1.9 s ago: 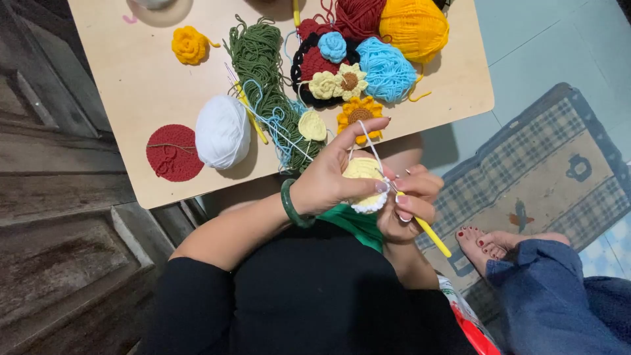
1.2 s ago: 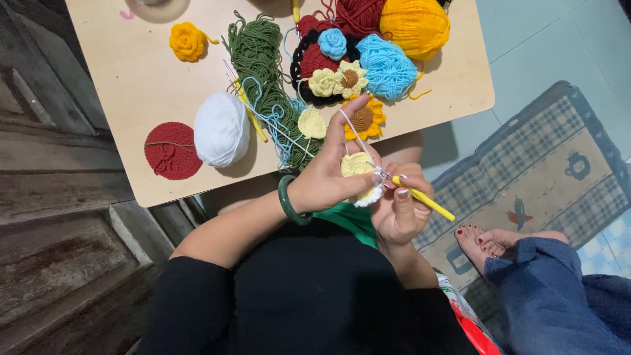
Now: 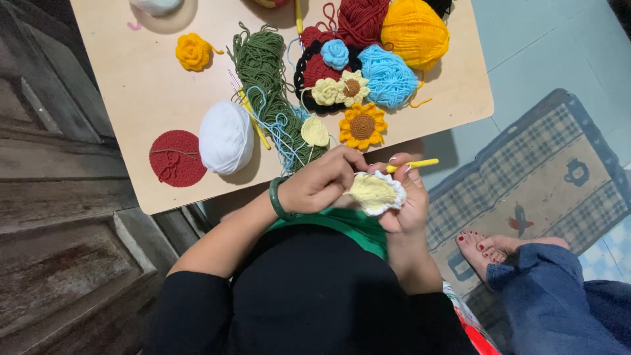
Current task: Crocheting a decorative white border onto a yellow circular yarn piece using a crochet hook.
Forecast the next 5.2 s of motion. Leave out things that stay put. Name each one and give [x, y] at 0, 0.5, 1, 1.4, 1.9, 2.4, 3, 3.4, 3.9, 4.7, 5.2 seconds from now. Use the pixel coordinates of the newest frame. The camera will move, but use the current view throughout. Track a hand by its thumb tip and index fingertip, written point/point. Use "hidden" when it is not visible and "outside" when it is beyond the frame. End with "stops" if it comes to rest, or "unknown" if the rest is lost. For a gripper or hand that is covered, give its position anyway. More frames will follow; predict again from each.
pale yellow crochet circle with white border: [376, 193] [373, 187] [381, 181] [367, 184] [368, 187] [362, 178] [362, 189] [358, 186] [355, 186] [349, 199] [343, 203]
yellow-handled crochet hook: [406, 166] [414, 176] [415, 166] [406, 163] [404, 161] [416, 177] [413, 193] [409, 186] [411, 187] [417, 203] [420, 210]
left hand: [345, 179]/[348, 188] [354, 170]/[364, 148] [348, 161]/[360, 154] [344, 168]/[361, 145] [344, 169]/[350, 150] [342, 167]/[370, 150] [380, 182]/[384, 155] [374, 181]/[380, 144] [372, 182]/[378, 141] [369, 191]/[383, 152] [364, 195]/[387, 164]
right hand: [406, 166]/[392, 162] [413, 176]/[402, 171] [422, 167]/[409, 160] [408, 163]/[395, 157] [403, 161]/[391, 157] [411, 174]/[399, 168] [408, 190]/[396, 186] [408, 182]/[404, 174] [409, 185]/[405, 176] [409, 204]/[403, 201] [408, 214]/[400, 209]

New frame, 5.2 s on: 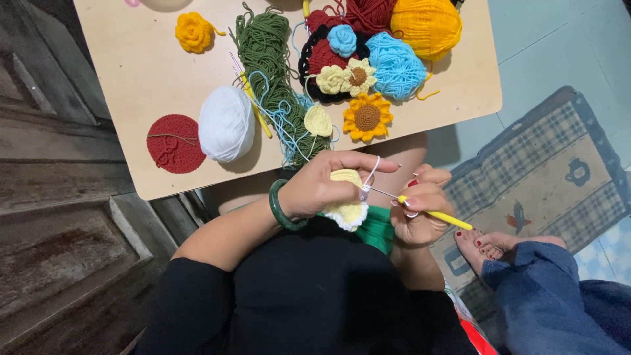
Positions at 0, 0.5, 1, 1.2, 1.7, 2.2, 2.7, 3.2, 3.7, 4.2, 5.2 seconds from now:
pale yellow crochet circle with white border: [346, 199] [344, 200] [345, 199] [357, 196] [361, 184] [370, 192] [357, 190] [352, 193] [368, 185] [354, 192] [368, 201]
yellow-handled crochet hook: [424, 209] [428, 212] [428, 195] [423, 185] [406, 215] [412, 209] [418, 209] [425, 203] [395, 209] [416, 205] [414, 204]
left hand: [368, 191]/[393, 160] [358, 193]/[394, 170] [361, 191]/[394, 168] [377, 189]/[399, 156] [381, 186]/[392, 150] [389, 189]/[391, 135] [376, 188]/[377, 125] [370, 191]/[383, 127] [385, 187]/[391, 130] [373, 182]/[383, 124] [378, 189]/[394, 134]
right hand: [412, 212]/[403, 207] [414, 215]/[402, 206] [423, 196]/[409, 193] [419, 184]/[413, 179] [389, 205]/[393, 199] [402, 204]/[401, 201] [407, 210]/[405, 202] [419, 206]/[413, 201] [384, 197]/[386, 199] [409, 206]/[408, 203] [404, 204]/[405, 202]

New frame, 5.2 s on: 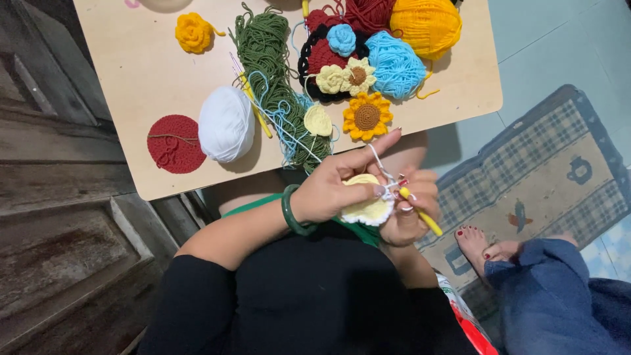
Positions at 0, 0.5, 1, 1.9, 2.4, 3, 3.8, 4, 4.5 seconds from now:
pale yellow crochet circle with white border: [368, 200] [349, 199] [353, 199] [368, 193] [365, 183] [365, 172] [366, 166] stops
yellow-handled crochet hook: [413, 203] [422, 206] [420, 196] [417, 176] [413, 169] [412, 164] [412, 156] stops
left hand: [377, 188]/[393, 133] [368, 185]/[388, 134] [367, 186]/[388, 141] [374, 180]/[379, 127] [374, 179]/[379, 128] [372, 177]/[374, 132] [360, 174]/[351, 119] [351, 159]/[352, 119] [364, 162]/[359, 117]
right hand: [404, 203]/[405, 201] [414, 207]/[413, 205] [417, 198]/[413, 192] [412, 178]/[408, 173] [412, 173]/[406, 167] [412, 165]/[407, 160] [415, 156]/[410, 148] stops

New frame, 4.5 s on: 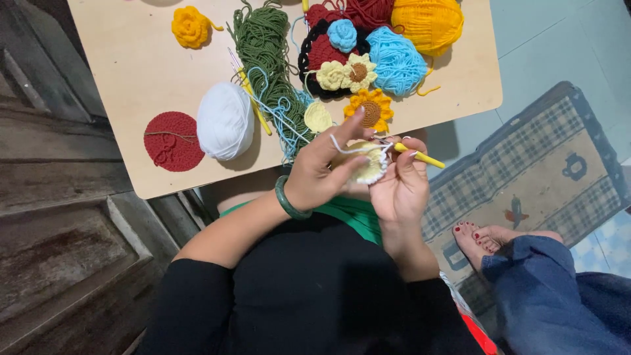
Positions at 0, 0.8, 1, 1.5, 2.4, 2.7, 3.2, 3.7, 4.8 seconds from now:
pale yellow crochet circle with white border: [366, 164] [353, 172] [354, 170] [349, 161] [355, 164] [362, 160] [354, 157] [367, 179] [359, 170]
yellow-handled crochet hook: [412, 153] [392, 141] [392, 141] [392, 152] [403, 150] [406, 143] [400, 140] [403, 142] [405, 155]
left hand: [366, 159]/[362, 114] [321, 130]/[326, 117] [324, 142]/[331, 147] [357, 170]/[364, 117] [358, 179]/[364, 128] [358, 160]/[361, 120] [358, 167]/[350, 104] [338, 144]/[331, 132] [366, 161]/[363, 123]
right hand: [414, 151]/[408, 144] [389, 140]/[381, 134] [389, 138]/[382, 134] [378, 141]/[376, 136] [385, 145]/[383, 143] [391, 138]/[388, 135] [385, 134]/[383, 131] [395, 140]/[389, 136] [395, 150]/[391, 145]

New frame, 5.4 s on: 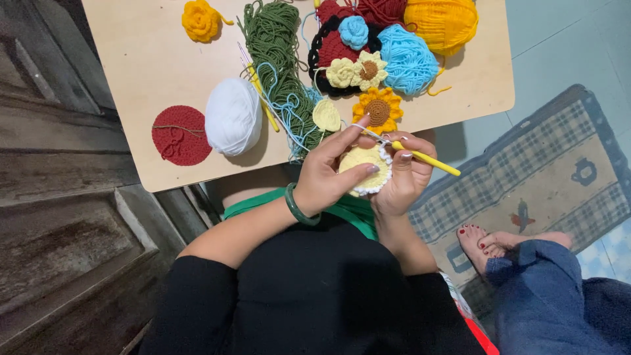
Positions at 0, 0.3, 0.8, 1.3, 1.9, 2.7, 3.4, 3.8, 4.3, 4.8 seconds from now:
pale yellow crochet circle with white border: [365, 170] [365, 169] [362, 165] [356, 166] [351, 168] [358, 170] [372, 177] [362, 180] [359, 168] [349, 177]
yellow-handled crochet hook: [416, 154] [416, 155] [411, 151] [421, 157] [436, 178] [404, 208] [410, 213] [427, 209] [441, 189] [425, 211]
left hand: [377, 170]/[365, 118] [378, 168]/[367, 114] [371, 167]/[365, 115] [368, 167]/[368, 116] [363, 164]/[368, 124] [374, 168]/[373, 122] [387, 184]/[383, 125] [374, 181]/[380, 123] [372, 171]/[381, 118] [362, 167]/[378, 110]
right hand: [409, 150]/[407, 145] [410, 151]/[407, 146] [408, 151]/[403, 146] [413, 157]/[406, 156] [418, 175]/[409, 176] [385, 200]/[389, 192] [396, 206]/[400, 200] [411, 210]/[410, 198] [440, 186]/[434, 178] [408, 222]/[389, 203]

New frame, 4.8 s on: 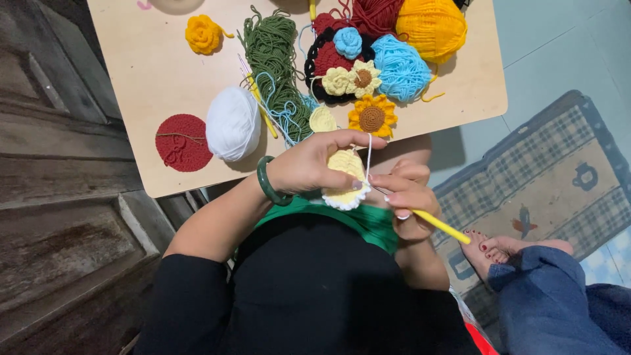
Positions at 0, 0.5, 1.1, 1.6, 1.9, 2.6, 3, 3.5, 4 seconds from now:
pale yellow crochet circle with white border: [346, 179] [360, 175] [360, 186] [358, 191] [354, 194] [343, 193] [348, 193] [351, 192] [355, 188]
yellow-handled crochet hook: [420, 212] [417, 206] [425, 196] [422, 187] [424, 191] [425, 211] [431, 197] [422, 175] [415, 171]
left hand: [358, 170]/[372, 115] [380, 187]/[380, 110] [381, 181]/[378, 91] [384, 193]/[387, 97] [380, 199]/[392, 112] [363, 204]/[392, 140] [367, 204]/[397, 145] [375, 203]/[402, 140] [377, 195]/[401, 138]
right hand: [403, 222]/[385, 205] [402, 205]/[392, 195] [418, 196]/[405, 190] [419, 186]/[408, 185] [421, 193]/[410, 189] [411, 219]/[397, 208] [423, 202]/[406, 197] [416, 175]/[404, 175] [415, 171]/[404, 171]

